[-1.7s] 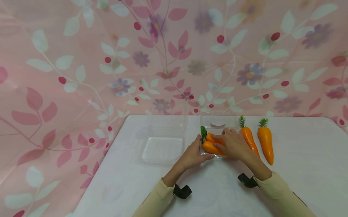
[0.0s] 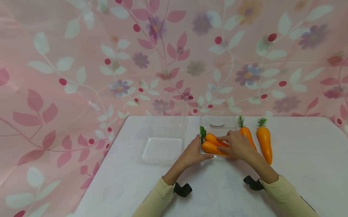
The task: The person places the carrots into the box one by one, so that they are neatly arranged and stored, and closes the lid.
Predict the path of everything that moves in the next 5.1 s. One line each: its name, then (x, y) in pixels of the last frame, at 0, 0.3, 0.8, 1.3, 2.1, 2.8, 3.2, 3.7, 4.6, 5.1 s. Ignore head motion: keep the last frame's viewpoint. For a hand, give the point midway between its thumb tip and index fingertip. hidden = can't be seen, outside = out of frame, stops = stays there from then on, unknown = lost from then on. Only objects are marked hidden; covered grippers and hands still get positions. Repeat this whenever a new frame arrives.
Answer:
left hand: (209, 145) (203, 139) (199, 123) (199, 121) (199, 116) (200, 121) (201, 125) (203, 136) (203, 144) (201, 146)
right hand: (217, 145) (217, 145) (217, 146) (217, 146) (218, 146) (217, 147) (217, 147) (218, 146) (218, 161) (229, 154)

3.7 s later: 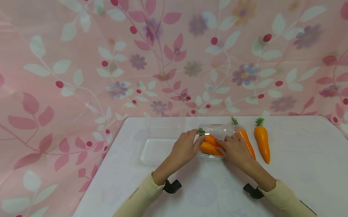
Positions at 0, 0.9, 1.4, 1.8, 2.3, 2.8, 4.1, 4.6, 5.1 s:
orange toy carrot with broad leaves: (214, 141) (218, 142) (218, 142) (218, 142) (218, 142) (218, 142) (218, 142) (218, 141) (218, 134)
orange toy carrot with broad leaves: (213, 149) (215, 149) (216, 149) (216, 149) (216, 149) (216, 149) (216, 149) (216, 147) (216, 141)
left hand: (201, 136) (201, 144) (198, 146) (198, 147) (199, 147) (199, 149) (201, 154) (200, 151) (203, 155)
right hand: (216, 147) (216, 161) (227, 153) (241, 149) (247, 153) (243, 157) (242, 157) (242, 154) (242, 147)

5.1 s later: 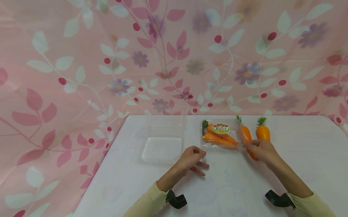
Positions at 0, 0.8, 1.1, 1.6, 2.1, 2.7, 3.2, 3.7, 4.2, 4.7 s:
clear plastic clamshell box with oval label: (221, 134) (219, 122) stops
orange toy carrot with broad leaves: (220, 133) (219, 122) stops
orange toy carrot with broad leaves: (217, 140) (217, 127) stops
left hand: (204, 154) (208, 157) (208, 158) (207, 157) (198, 147) (176, 135) (162, 135) (151, 134) (139, 134) (134, 140)
right hand: (244, 146) (241, 131) (240, 129) (239, 128) (244, 129) (244, 133) (244, 136) stops

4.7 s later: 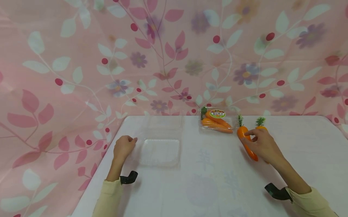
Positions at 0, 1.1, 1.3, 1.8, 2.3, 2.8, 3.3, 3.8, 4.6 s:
clear plastic clamshell box: (162, 142) (163, 143) (166, 144) (172, 145) (175, 146) stops
orange toy carrot with feathery leaves: (262, 128) (262, 128) (262, 128) (262, 128) (262, 128) (262, 128) (262, 128) (262, 128) (263, 143)
left hand: (133, 141) (137, 144) (139, 145) (145, 147) (148, 148) (149, 149) stops
right hand: (243, 139) (248, 141) (247, 142) (248, 142) (249, 142) (250, 143) (253, 142) (257, 140) (261, 135)

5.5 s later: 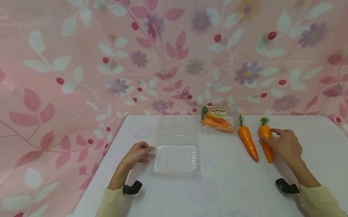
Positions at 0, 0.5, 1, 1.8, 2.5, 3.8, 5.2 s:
orange toy carrot with feathery leaves: (266, 142) (266, 142) (267, 142) (268, 139) (257, 137) (226, 139) (199, 144)
right hand: (268, 137) (269, 140) (269, 142) (270, 138) (257, 136) (222, 138) (194, 145)

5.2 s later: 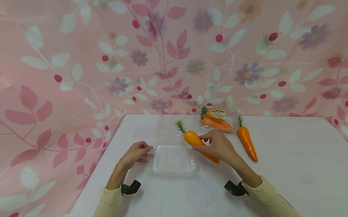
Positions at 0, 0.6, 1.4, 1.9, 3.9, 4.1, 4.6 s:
orange toy carrot with feathery leaves: (199, 145) (185, 145) (174, 151) (172, 156) (172, 163) stops
right hand: (194, 145) (180, 146) (169, 152) (168, 158) (188, 149) (193, 147) (203, 145)

